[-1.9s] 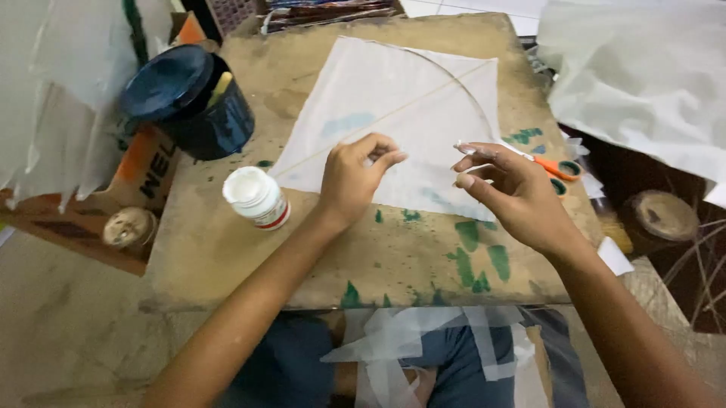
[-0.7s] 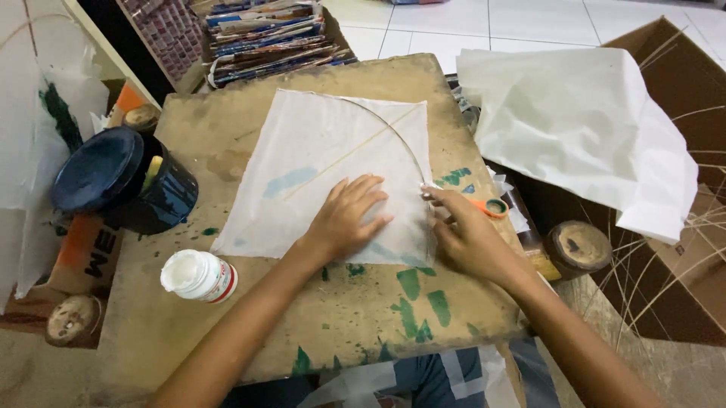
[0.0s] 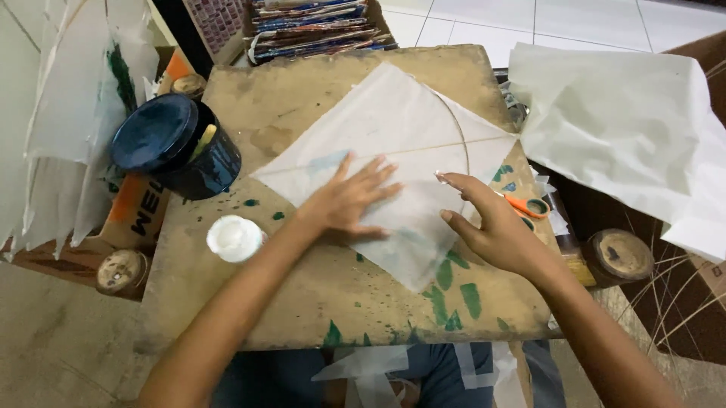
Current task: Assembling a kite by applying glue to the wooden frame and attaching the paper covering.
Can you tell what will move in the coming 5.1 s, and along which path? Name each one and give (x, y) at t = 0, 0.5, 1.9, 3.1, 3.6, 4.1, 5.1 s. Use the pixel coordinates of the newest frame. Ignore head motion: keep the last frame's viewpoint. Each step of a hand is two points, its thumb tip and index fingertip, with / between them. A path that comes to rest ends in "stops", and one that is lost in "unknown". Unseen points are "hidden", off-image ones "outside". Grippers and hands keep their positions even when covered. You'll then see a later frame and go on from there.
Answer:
white paper kite with wooden frame: (397, 164) (387, 158) (383, 165) (400, 190) (400, 192) (402, 193) (418, 196)
left hand: (391, 238)/(406, 187) (388, 217)/(363, 173) (364, 217)/(353, 176) (281, 182)/(290, 167) (284, 187)/(289, 169) (277, 187)/(284, 166) (268, 185)/(278, 165)
right hand: (449, 215)/(437, 181) (414, 212)/(403, 177) (399, 213)/(389, 183) (350, 221)/(337, 191) (313, 205)/(320, 158) (315, 236)/(309, 192) (383, 269)/(357, 237)

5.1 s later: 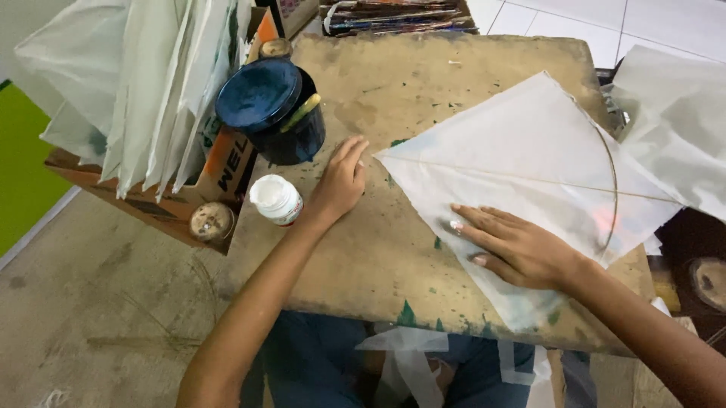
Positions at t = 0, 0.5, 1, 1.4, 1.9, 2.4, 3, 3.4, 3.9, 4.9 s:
white paper kite with wooden frame: (533, 193) (521, 180) (525, 175) (524, 175) (525, 174) (529, 177) (527, 177) (528, 179) (529, 179) (516, 182)
left hand: (358, 160)/(368, 141) (355, 164)/(361, 138) (349, 156)/(362, 137) (336, 155)/(353, 134) (341, 158)/(360, 139) (340, 157)/(358, 138) (347, 156)/(365, 135) (358, 162)/(371, 142) (364, 162)/(372, 144) (360, 161)/(370, 139)
right hand: (473, 259)/(450, 224) (408, 183)/(394, 149) (367, 174)/(375, 138) (364, 179)/(375, 145) (372, 171)/(377, 138) (373, 172)/(376, 151) (372, 171)/(377, 147) (374, 179)/(380, 156) (376, 182)/(383, 146) (412, 214)/(415, 178)

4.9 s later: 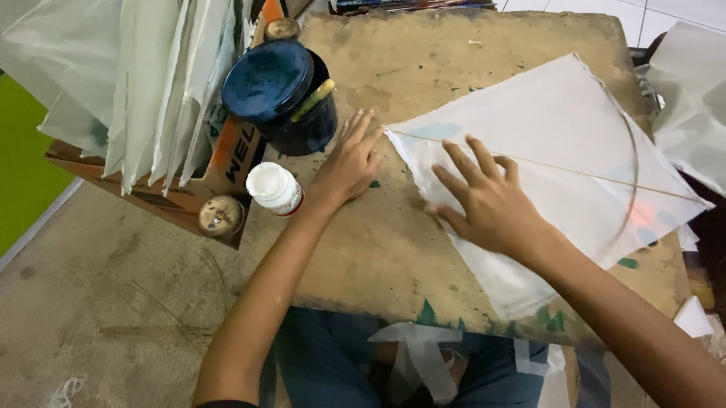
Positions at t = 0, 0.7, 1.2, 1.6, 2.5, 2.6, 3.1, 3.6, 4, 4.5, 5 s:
white paper kite with wooden frame: (549, 177) (548, 174) (551, 175) (551, 176) (550, 177) (551, 179) (553, 184) (557, 177) (567, 187) stops
left hand: (375, 152)/(385, 128) (372, 150)/(385, 129) (369, 150)/(383, 129) (369, 150)/(384, 129) (395, 179)/(415, 166) (396, 192)/(416, 175) (403, 191)/(425, 172) (406, 195)/(424, 173) (408, 185)/(426, 152) (387, 166)/(399, 123) (383, 171)/(397, 128)
right hand: (433, 210)/(436, 172) (388, 166)/(391, 137) (395, 156)/(392, 130) (400, 156)/(393, 142) (423, 223)/(421, 189) (423, 222)/(421, 189) (418, 232)/(419, 192) (445, 267)/(445, 230) (450, 254)/(449, 204) (428, 244)/(431, 197) (452, 291)/(459, 241)

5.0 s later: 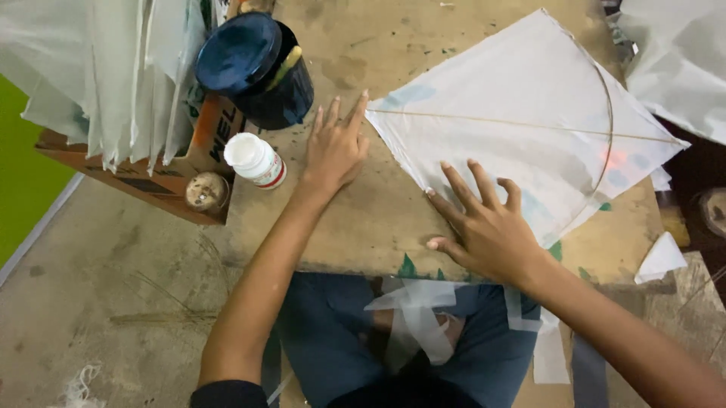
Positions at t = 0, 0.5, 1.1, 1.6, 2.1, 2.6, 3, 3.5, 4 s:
white paper kite with wooden frame: (529, 136) (524, 139) (498, 121) (492, 110) (484, 102) (492, 106) (492, 114) (499, 133) (498, 134)
left hand: (358, 137)/(367, 92) (351, 131)/(355, 87) (339, 139)/(344, 109) (337, 141)/(342, 113) (338, 142)/(344, 113) (339, 143)/(346, 112) (336, 139)/(337, 95) (381, 174)/(405, 151) (408, 185)/(418, 157)
right hand: (426, 243)/(432, 195) (448, 237)/(442, 184) (425, 195)/(414, 154) (352, 150)/(347, 117) (351, 128)/(340, 112) (371, 120)/(356, 116) (427, 203)/(409, 169) (455, 202)/(436, 171) (430, 245)/(425, 198)

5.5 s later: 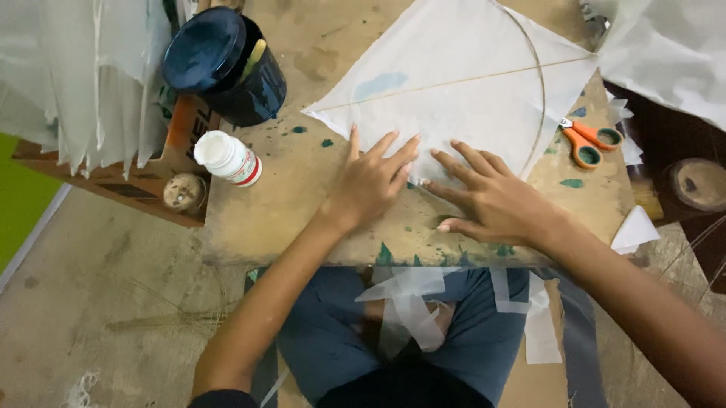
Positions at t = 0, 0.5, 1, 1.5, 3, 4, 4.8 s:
small white glue jar with red label: (228, 159) (228, 159) (228, 159) (228, 159) (285, 150) (278, 149) (274, 152)
left hand: (406, 165)/(422, 141) (409, 166)/(418, 148) (398, 149)/(409, 134) (254, 133)/(263, 111) (256, 134)/(265, 119) (251, 136)/(258, 119) (259, 136)/(258, 106)
right hand: (436, 232)/(425, 185) (442, 243)/(439, 195) (464, 225)/(449, 177) (334, 175)/(311, 135) (284, 192)/(282, 155) (294, 181)/(292, 161) (318, 194)/(299, 159)

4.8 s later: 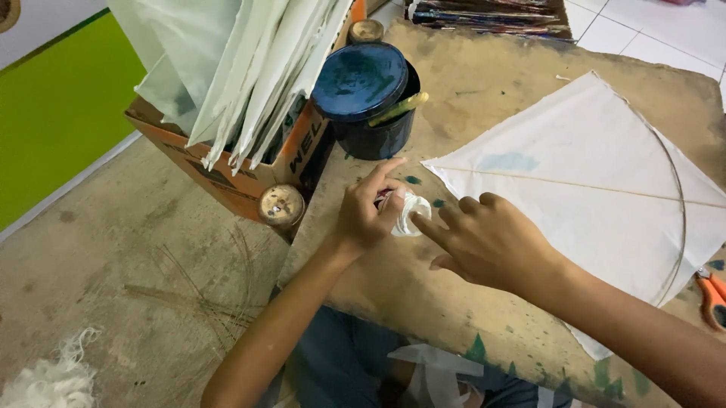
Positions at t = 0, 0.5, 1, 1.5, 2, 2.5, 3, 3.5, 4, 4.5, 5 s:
small white glue jar with red label: (405, 212) (407, 214) (405, 217) (406, 215) (409, 210) (415, 202) (416, 198) (389, 193) stops
left hand: (401, 194)/(407, 162) (407, 193)/(413, 168) (399, 201)/(411, 179) (396, 199)/(406, 177) (398, 196)/(419, 169) (410, 208)/(425, 176) (415, 208)/(421, 176) (353, 180)/(362, 131) (539, 285)/(512, 281) (574, 212)/(575, 216) (534, 252)/(541, 227)
right hand: (433, 268)/(421, 223) (436, 279)/(431, 234) (404, 276)/(394, 245) (404, 274)/(398, 242) (440, 220)/(406, 223) (485, 187)/(420, 206) (495, 191)/(430, 203) (597, 223)/(505, 221) outside/(674, 314) (657, 354)/(646, 311) (550, 350)/(543, 289)

